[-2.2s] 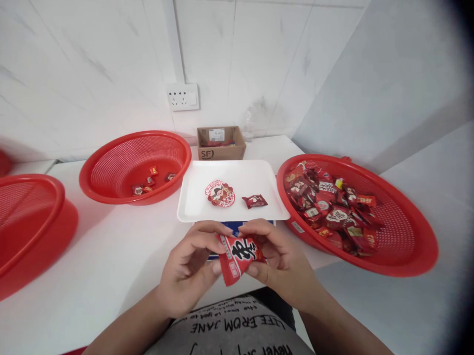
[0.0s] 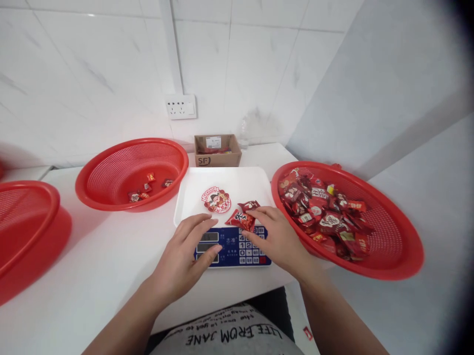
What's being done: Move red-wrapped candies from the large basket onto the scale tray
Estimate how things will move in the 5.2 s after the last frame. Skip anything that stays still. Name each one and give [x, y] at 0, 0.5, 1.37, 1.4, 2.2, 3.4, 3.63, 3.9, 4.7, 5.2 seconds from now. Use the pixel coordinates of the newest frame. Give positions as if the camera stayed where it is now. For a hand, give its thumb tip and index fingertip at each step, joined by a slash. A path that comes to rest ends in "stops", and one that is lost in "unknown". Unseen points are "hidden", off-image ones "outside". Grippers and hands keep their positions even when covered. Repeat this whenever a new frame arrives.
red candy packet with black characters: [241, 218] [231, 204] stops
pink and gold candy packet: hidden hidden hidden hidden [247, 244] [254, 263] [255, 267] [256, 264] [257, 268] [239, 242]
left hand: [214, 243]/[217, 222] [216, 241]/[221, 224] [228, 230]/[230, 207] [227, 231]/[230, 208] [237, 245]/[240, 259] [242, 266]/[254, 277] [244, 265]/[246, 281] [242, 264]/[256, 272] [243, 266]/[244, 279] [222, 244]/[223, 244]
right hand: [245, 229]/[244, 213] [239, 229]/[233, 217] [326, 238]/[318, 226] [327, 238]/[317, 224] [251, 267]/[248, 202] [247, 305]/[234, 252] [250, 294]/[239, 261] [245, 300]/[225, 251] [249, 291]/[234, 255] [251, 240]/[245, 233]

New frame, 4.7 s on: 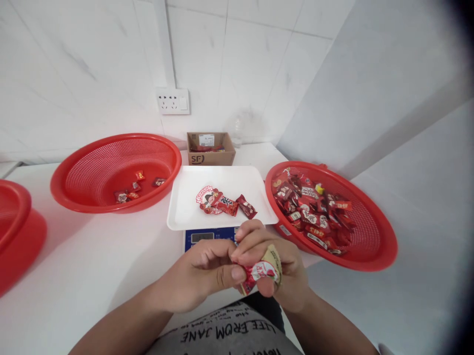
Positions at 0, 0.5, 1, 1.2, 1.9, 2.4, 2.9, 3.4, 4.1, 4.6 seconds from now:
pink and gold candy packet: [260, 270] [239, 243] [213, 223] [220, 221] [231, 191] stops
small orange-red candy with gold lettering: hidden hidden hidden hidden hidden hidden hidden [278, 220] [239, 256] [247, 260]
left hand: [248, 270]/[247, 283] [223, 247]/[224, 247] [203, 215]/[204, 217] [211, 214]/[210, 218] [201, 205]/[201, 204] [193, 205]/[194, 201] [198, 210]/[200, 207] [229, 227]/[230, 228] [231, 251]/[236, 282] [236, 254]/[245, 286]
right hand: [257, 298]/[241, 260] [253, 242]/[247, 235] [251, 210]/[250, 211] [233, 227]/[229, 219] [263, 195]/[257, 189] [317, 235]/[319, 225] [309, 229]/[320, 235] [276, 223]/[274, 223] [222, 278]/[222, 231] [228, 276]/[227, 250]

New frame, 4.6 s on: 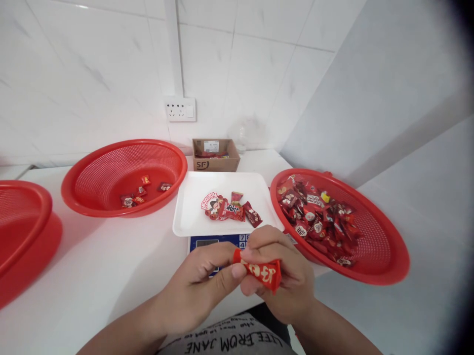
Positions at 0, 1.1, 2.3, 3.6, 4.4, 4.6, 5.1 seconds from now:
small orange-red candy with gold lettering: [258, 270] [258, 268] [263, 277] [228, 261] [239, 279] [224, 252] [195, 218]
left hand: [247, 263]/[256, 297] [248, 259]/[250, 289] [251, 265]/[254, 298] [233, 267]/[232, 249] [229, 280]/[241, 283] [218, 251]/[230, 251] [201, 215]/[201, 205]
right hand: [241, 286]/[239, 259] [251, 291]/[245, 260] [264, 296]/[252, 269] [248, 269]/[244, 252] [248, 271]/[247, 272] [235, 265]/[232, 243] [320, 241]/[322, 236]

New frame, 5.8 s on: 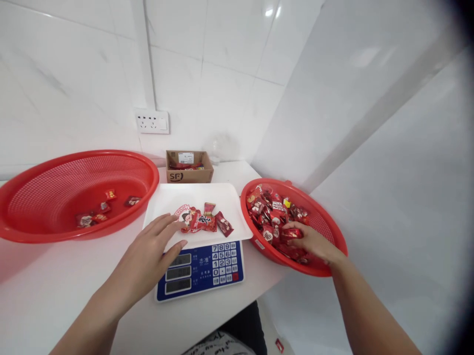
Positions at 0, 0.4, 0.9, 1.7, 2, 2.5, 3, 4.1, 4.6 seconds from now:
long shiny dark red candy packet: [291, 234] [282, 218] [197, 260] [207, 271] [201, 261] [195, 260] [183, 240] [179, 239] [179, 239]
left hand: [183, 239]/[185, 227] [193, 245]/[197, 234] [190, 244]/[191, 259] [209, 267]/[203, 274] [206, 265]/[205, 254] [200, 265]/[199, 255] [176, 242]/[182, 244] [186, 242]/[189, 232] [187, 243]/[190, 234]
right hand: [290, 242]/[283, 232] [278, 220]/[279, 208] [197, 305]/[200, 231] [208, 307]/[205, 250] [214, 264]/[206, 260] [201, 271]/[195, 249] [218, 242]/[213, 229] [283, 256]/[275, 249] [286, 223]/[281, 216]

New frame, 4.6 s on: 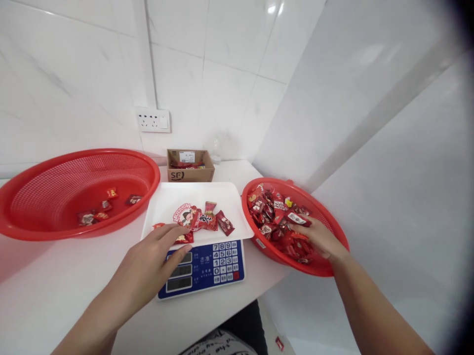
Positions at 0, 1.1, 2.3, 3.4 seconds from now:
red and white candy packet: hidden hidden [197, 250] [201, 238]
left hand: [187, 242]/[190, 232] [190, 248]/[194, 237] [203, 267]/[207, 252] [194, 243]/[193, 246]
right hand: [286, 222]/[282, 215] [274, 228]/[265, 225] [200, 271]/[192, 263] [208, 247]/[198, 245]

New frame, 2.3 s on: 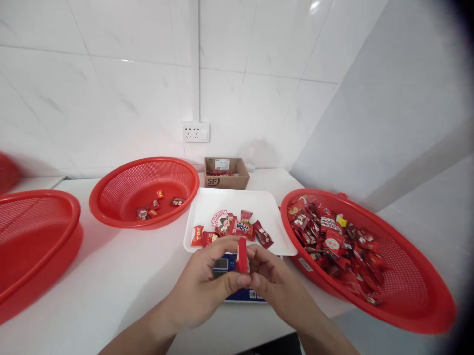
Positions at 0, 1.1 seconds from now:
red and white candy packet: [243, 257] [239, 245]
left hand: [253, 276]/[253, 261] [232, 250]/[230, 252]
right hand: [248, 279]/[236, 269] [246, 256]/[237, 252]

